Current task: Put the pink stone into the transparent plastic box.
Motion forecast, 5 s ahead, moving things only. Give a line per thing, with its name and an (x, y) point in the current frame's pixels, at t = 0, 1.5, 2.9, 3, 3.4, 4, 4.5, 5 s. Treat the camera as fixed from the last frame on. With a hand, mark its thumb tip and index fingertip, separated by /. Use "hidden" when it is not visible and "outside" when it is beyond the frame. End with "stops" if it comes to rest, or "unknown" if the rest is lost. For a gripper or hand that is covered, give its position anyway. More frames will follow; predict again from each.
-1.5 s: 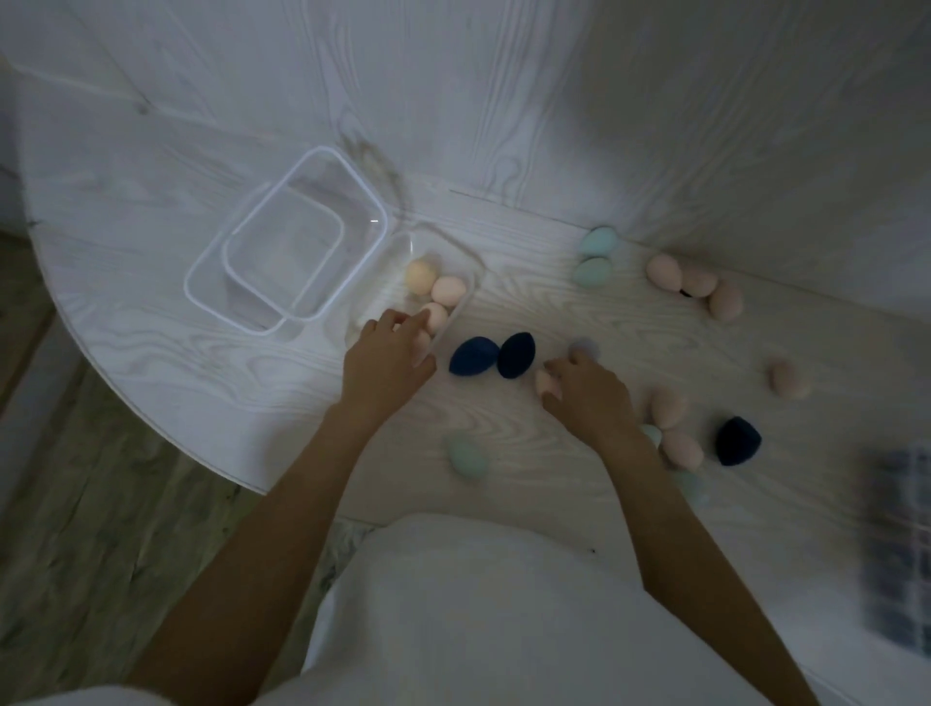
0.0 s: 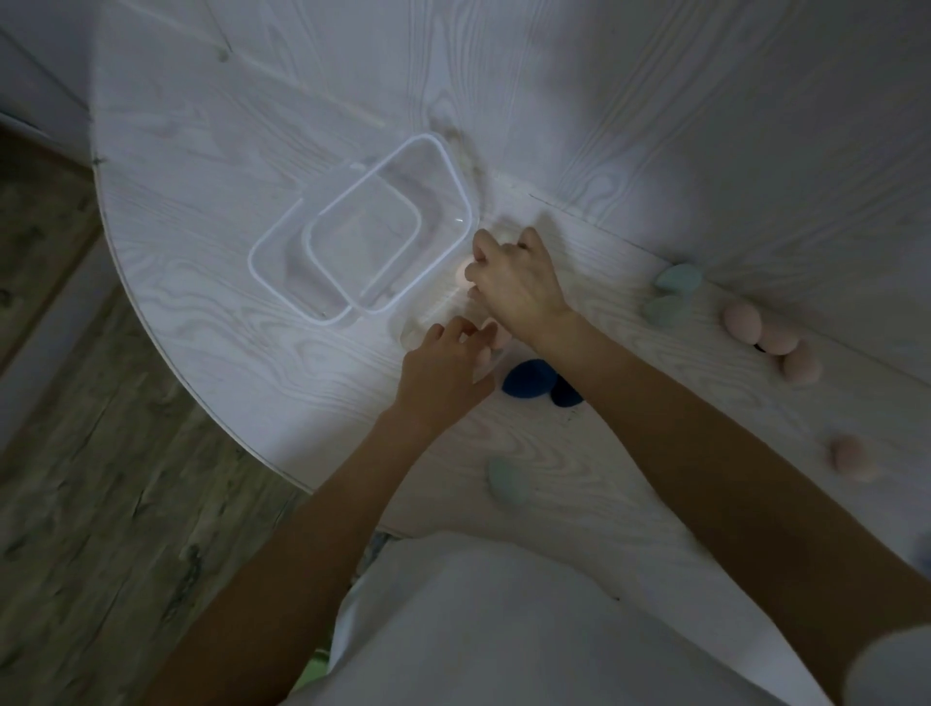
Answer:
pink egg-shaped stone: (468, 274) (494, 273) stops
pink egg-shaped stone: (742, 322) (742, 322) (758, 351) (729, 354) (482, 315) (493, 315) (493, 321) (485, 316)
pink egg-shaped stone: (801, 364) (801, 364) (812, 380) (778, 391) (622, 386) (585, 337) (538, 307) (529, 285)
left hand: (489, 375)/(489, 324) (503, 377)/(499, 322) (755, 363)/(752, 335) (733, 368)/(729, 338) (491, 328)/(487, 302) (497, 320)/(488, 302) (496, 317)/(484, 307) (482, 319)/(472, 314)
right hand: (499, 312)/(498, 312) (519, 289)/(499, 270) (802, 389)/(830, 367) (764, 397)/(796, 369) (613, 399)/(642, 377) (587, 357)/(599, 331) (546, 323)/(549, 296) (537, 299)/(538, 276)

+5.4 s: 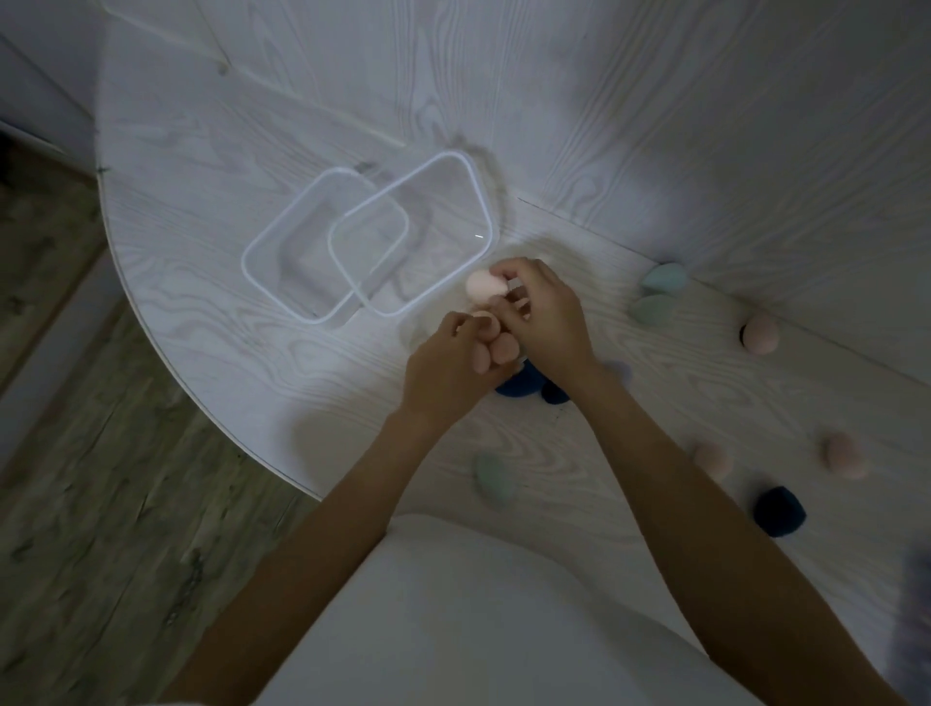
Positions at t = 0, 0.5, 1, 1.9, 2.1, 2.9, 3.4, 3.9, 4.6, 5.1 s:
clear plastic box with hinged lid: (473, 317) (466, 326) (468, 333) (564, 338) (564, 338) (546, 330) (539, 331) (558, 325) (539, 329) (533, 337)
pink egg-shaped stone: (483, 325) (481, 333) (509, 340) (558, 351) (558, 349) hidden hidden (566, 336) stops
pink egg-shaped stone: (486, 285) (458, 307) (466, 316) (552, 309) stops
pink egg-shaped stone: (711, 461) hidden hidden hidden (710, 456) (528, 345) (539, 345) (546, 335) hidden hidden
pink egg-shaped stone: (761, 333) (761, 333) (761, 333) (761, 333) (761, 333) (761, 333) (761, 333) (764, 327) (570, 309) (531, 314)
left hand: (520, 363)/(490, 325) (488, 383)/(485, 344) (479, 390)/(490, 334) (554, 401)/(566, 354) (552, 396)/(568, 348) (532, 400)/(533, 364) (542, 395)/(532, 326) (549, 392)/(540, 335) (552, 393)/(545, 345) (543, 397)/(541, 346)
right hand: (498, 297)/(494, 273) (474, 304)/(469, 305) (480, 309)/(472, 304) (708, 456)/(732, 429) (704, 461)/(727, 439) (531, 350)/(525, 344) (576, 345)/(568, 326) (738, 345)/(743, 331) (568, 324)/(579, 296) (569, 318)/(566, 332)

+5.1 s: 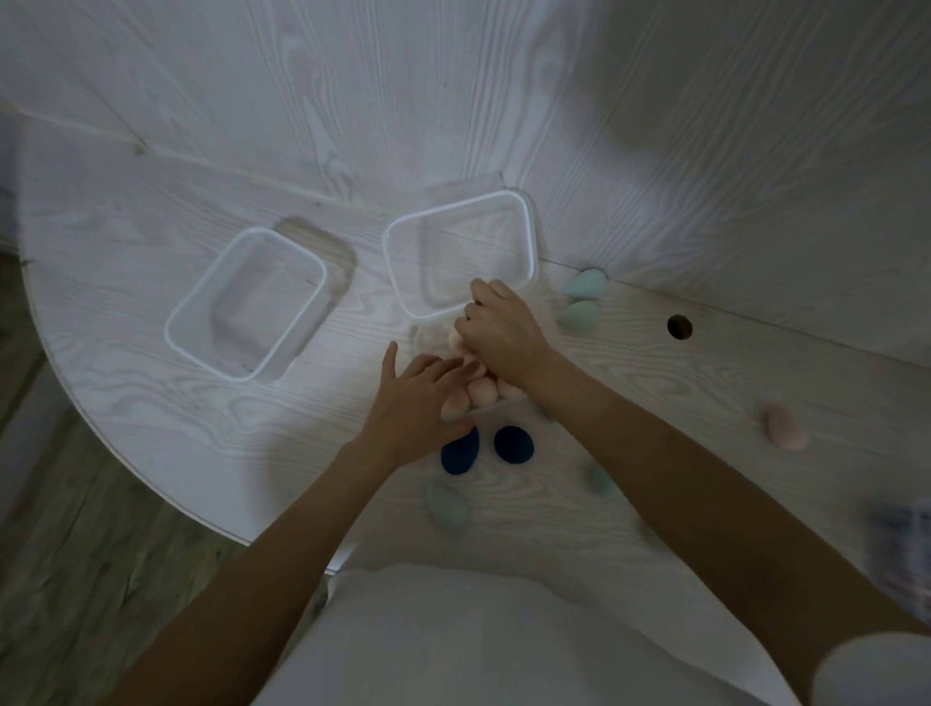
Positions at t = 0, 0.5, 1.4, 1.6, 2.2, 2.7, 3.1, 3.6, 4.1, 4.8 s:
clear plastic box with hinged lid: (468, 360) (478, 356) (487, 351) (487, 351) (487, 351) (487, 351) (480, 354) (481, 356) stops
pink egg-shaped stone: hidden hidden (724, 494) (634, 458) (469, 390) (454, 386) hidden hidden hidden (424, 409)
pink egg-shaped stone: (786, 428) (786, 428) (786, 428) (733, 411) (593, 421) (554, 373) (546, 365) (439, 333) (433, 351) (432, 345)
left hand: (476, 418)/(473, 368) (482, 388)/(458, 346) (699, 475)/(688, 457) (588, 420)/(593, 396) (452, 371)/(444, 350) (438, 355)/(441, 361) (451, 373)/(441, 355) (472, 421)/(438, 387) (456, 421)/(438, 384) (412, 369)/(409, 351)
right hand: (495, 337)/(490, 352) (528, 344)/(512, 334) (778, 437)/(785, 418) (731, 423)/(724, 411) (581, 434)/(604, 382) (535, 383)/(558, 363) (522, 374)/(549, 353) (452, 348)/(441, 325) (456, 351)/(451, 349) (457, 330)/(441, 331)

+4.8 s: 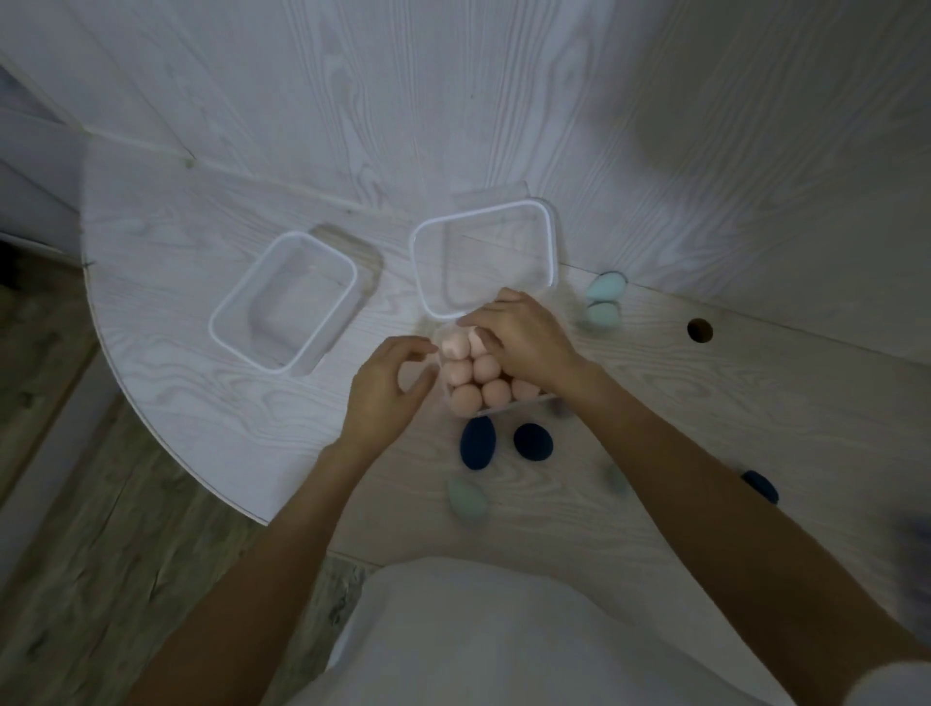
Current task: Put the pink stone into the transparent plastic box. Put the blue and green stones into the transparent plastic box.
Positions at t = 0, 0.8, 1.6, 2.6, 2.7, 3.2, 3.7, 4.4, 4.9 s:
clear plastic box with hinged lid: (498, 360) (491, 361) (476, 329) (467, 300) stops
clear plastic box with hinged lid: (287, 303) (287, 303) (287, 303) (285, 298) (282, 309) (317, 403) (341, 400) (345, 385) (380, 407)
pink egg-shaped stone: (455, 344) (417, 284) (417, 284) (417, 284) (417, 284) (417, 284) (417, 284) (417, 284) hidden
left hand: (437, 363)/(434, 346) (459, 361)/(430, 327) (438, 340)/(418, 336) (315, 352)/(273, 300) (301, 362)/(276, 316) (284, 449)/(280, 409) (295, 438)/(289, 428) (299, 433)/(309, 416) (304, 423)/(315, 417)
right hand: (480, 328)/(465, 329) (549, 340)/(536, 330) (501, 375)/(517, 301) (415, 346)/(416, 302) (389, 355)/(389, 312) (360, 409)/(386, 385) (390, 423)/(408, 404) (404, 436)/(389, 406) (470, 281)/(473, 299)

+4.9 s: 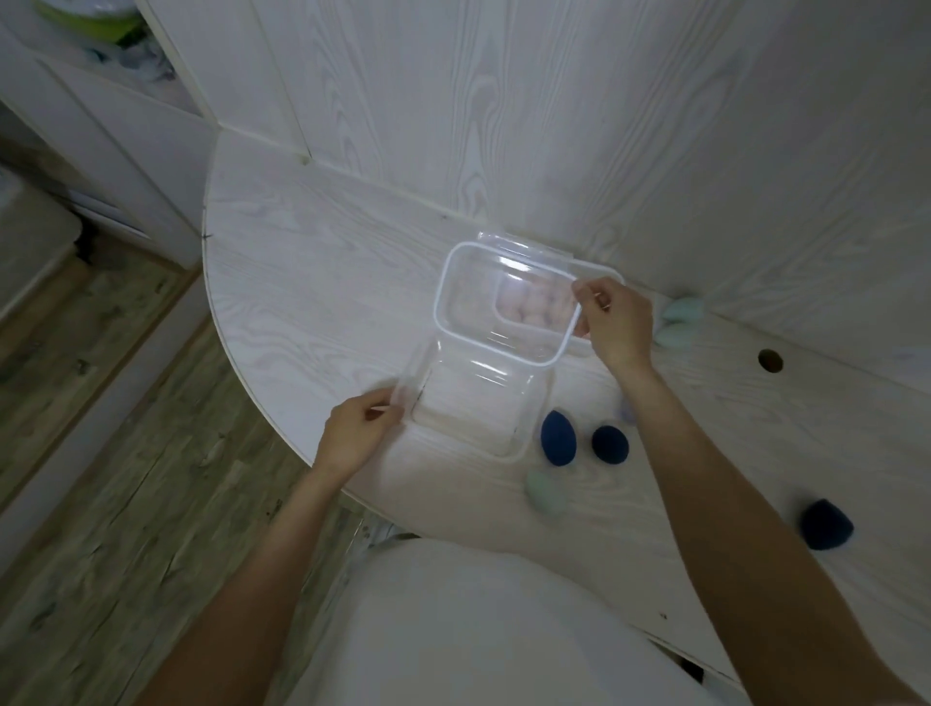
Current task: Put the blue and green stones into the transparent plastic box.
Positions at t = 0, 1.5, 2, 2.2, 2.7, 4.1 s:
clear plastic box with hinged lid: (474, 390) (524, 386) stops
mint green egg-shaped stone: (545, 495) (552, 494) (476, 401) (462, 399) (471, 415) (464, 412)
mint green egg-shaped stone: hidden (705, 475) (611, 445) (537, 428) (546, 421) (487, 410)
left hand: (404, 395)/(410, 393) (535, 508)/(563, 486) (494, 420)/(481, 394) (451, 415)/(475, 402) (465, 431)/(486, 410) (431, 435)/(452, 403)
right hand: (579, 280)/(575, 299) (717, 525)/(685, 479) (605, 459)/(615, 427) (537, 440)/(531, 411) (544, 443)/(545, 414) (493, 413)/(497, 398)

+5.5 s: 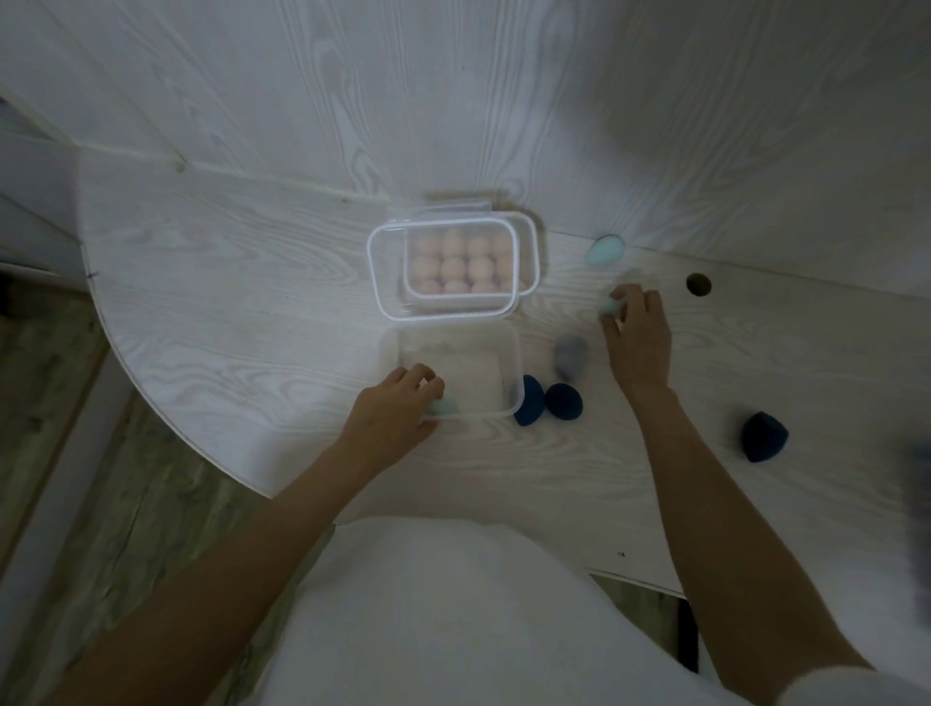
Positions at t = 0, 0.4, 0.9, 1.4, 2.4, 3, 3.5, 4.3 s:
mint green egg-shaped stone: (611, 307) (463, 393) (464, 396) (469, 395) (483, 382) stops
mint green egg-shaped stone: (605, 250) (605, 250) (605, 250) (605, 250) (514, 364) (507, 380) stops
dark navy egg-shaped stone: (563, 402) (563, 402) (563, 402) (563, 402) hidden hidden (576, 394) (491, 347)
left hand: (427, 425)/(433, 397) (426, 430)/(431, 398) (417, 436)/(440, 395) (432, 431)/(467, 396) (437, 415)/(473, 380) (434, 416)/(467, 378) (440, 414)/(467, 372) (452, 415)/(471, 383)
right hand: (610, 317)/(615, 301) (465, 403)/(479, 391) (477, 387)/(479, 387) (567, 331)/(553, 324) (520, 386)/(527, 365) (508, 363)/(523, 369) (558, 398)/(583, 377) (522, 355)/(491, 340)

